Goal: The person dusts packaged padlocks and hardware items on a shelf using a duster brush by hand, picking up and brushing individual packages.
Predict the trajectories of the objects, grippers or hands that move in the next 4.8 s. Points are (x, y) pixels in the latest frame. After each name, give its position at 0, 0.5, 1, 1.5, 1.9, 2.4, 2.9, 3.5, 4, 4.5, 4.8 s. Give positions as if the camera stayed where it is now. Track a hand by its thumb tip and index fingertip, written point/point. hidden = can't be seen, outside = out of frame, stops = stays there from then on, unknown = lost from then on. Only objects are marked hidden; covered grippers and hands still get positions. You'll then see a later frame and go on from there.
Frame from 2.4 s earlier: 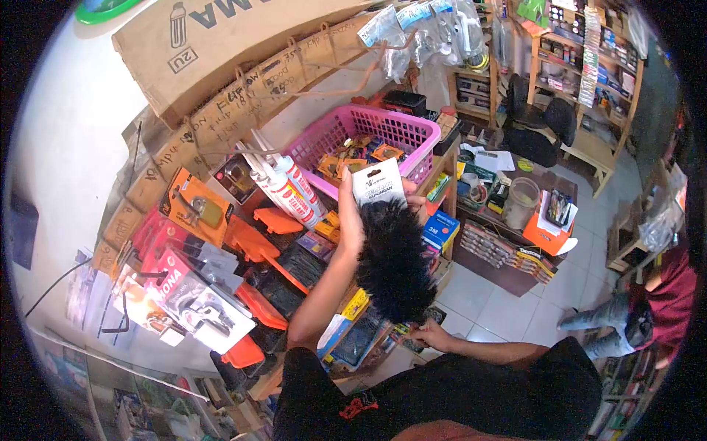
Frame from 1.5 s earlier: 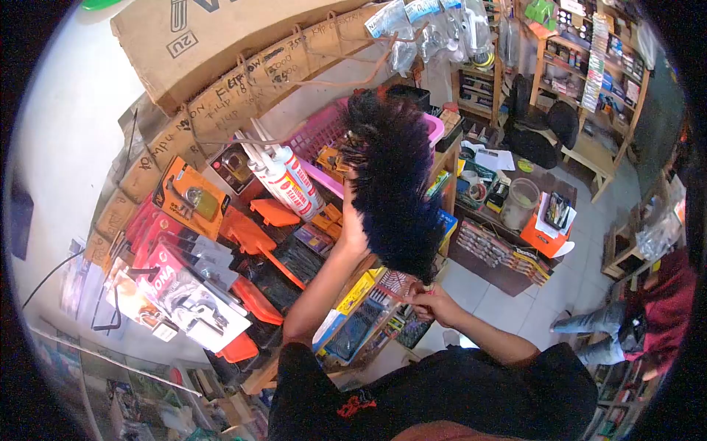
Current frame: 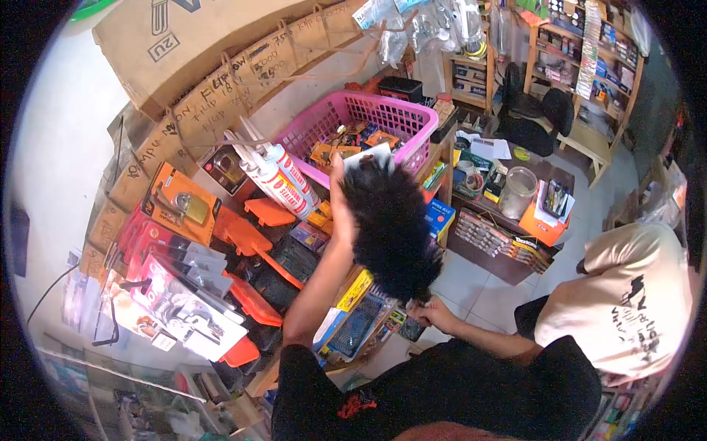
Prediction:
black feather duster with pink handle: (392, 234) (410, 261) (434, 153) (359, 111) (354, 132) (348, 154) stops
brass padlock on large orange card: (368, 161) (365, 181) (364, 183) (363, 186) (318, 247) (295, 278) (207, 256) (202, 237) (204, 230) (189, 208) (192, 207)
left hand: (322, 160)/(376, 152) (322, 157)/(385, 158) (326, 161)/(375, 157) (330, 159)/(373, 154) (293, 237)/(298, 202) (289, 271)/(267, 262) (283, 330)/(213, 273) (288, 335)/(214, 282) (287, 340)/(210, 290) (280, 355)/(209, 286) (323, 346)/(257, 276)
right hand: (410, 311)/(417, 313) (422, 314)/(427, 315) (467, 240)/(471, 240) (420, 149)/(407, 137) (375, 153)/(372, 138) (340, 283)/(301, 255) (244, 247)/(213, 240) (228, 208)/(211, 218) (224, 213)/(214, 222) (200, 198)/(204, 200) (284, 180)/(289, 159)

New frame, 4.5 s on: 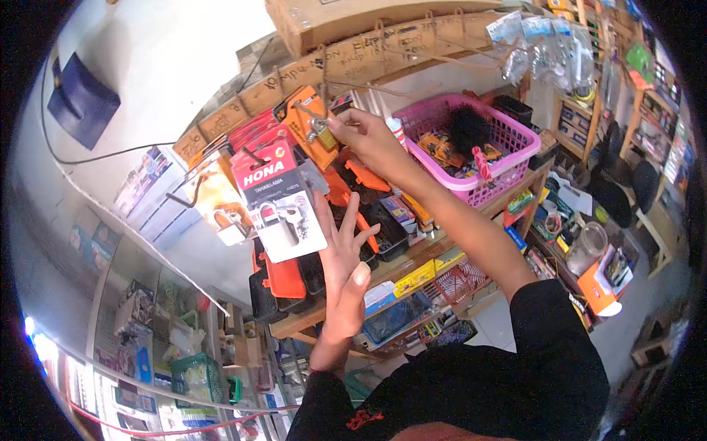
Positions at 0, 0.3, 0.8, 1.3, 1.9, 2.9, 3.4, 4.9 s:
black feather duster with pink handle: (471, 135) (471, 135) (467, 130) (438, 152) (438, 152) (438, 152) (438, 152) (412, 195)
brass padlock on small orange card: (486, 150) (486, 150) (486, 150) (486, 150) (490, 149) (487, 254) (457, 269) (447, 322)
left hand: (363, 266)/(315, 193) (398, 279)/(362, 201) unknown
right hand: (330, 125)/(328, 131) (407, 139)/(413, 126) (487, 142)/(479, 139) (461, 130)/(458, 125) (478, 157)/(485, 151) (516, 260)/(499, 230) (472, 270)/(455, 249) (467, 285)/(465, 284)

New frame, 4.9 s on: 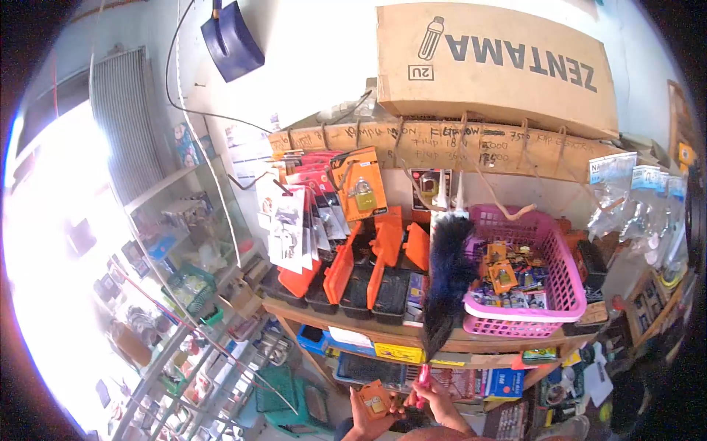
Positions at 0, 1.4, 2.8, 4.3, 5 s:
black feather duster with pink handle: (444, 287) (474, 422) (340, 408) (328, 408) (327, 411)
brass padlock on small orange card: (376, 399) (309, 370) (303, 353) (305, 352) (295, 355)
left hand: (352, 387)/(396, 393) (294, 351)/(325, 366) (283, 348)/(308, 350) (286, 347)/(308, 348) (275, 351)/(298, 350)
right hand: (414, 388)/(415, 385) (352, 435)/(365, 436) outside outside outside

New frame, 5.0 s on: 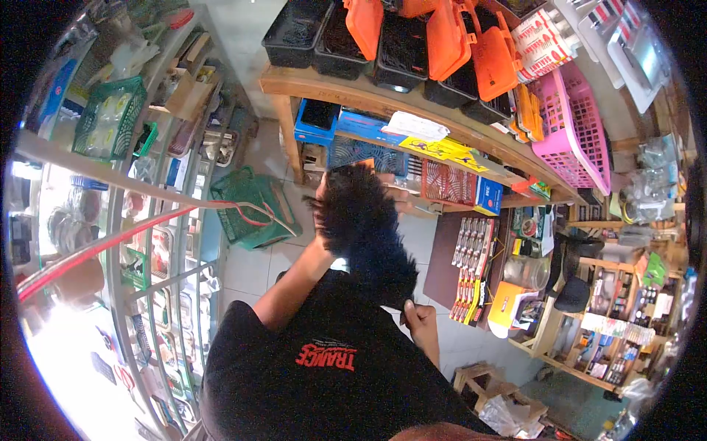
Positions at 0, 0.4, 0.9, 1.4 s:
black feather duster with pink handle: (367, 235) (372, 223) (354, 226) (361, 232)
brass padlock on small orange card: (356, 168) (322, 199) (299, 190) (317, 188)
left hand: (326, 170)/(378, 162) (308, 177)/(355, 160) (277, 178)/(319, 159) (294, 173)/(347, 162)
right hand: (410, 301)/(405, 324) (403, 295)/(400, 318) (391, 286)/(393, 309) (387, 284)/(383, 304)

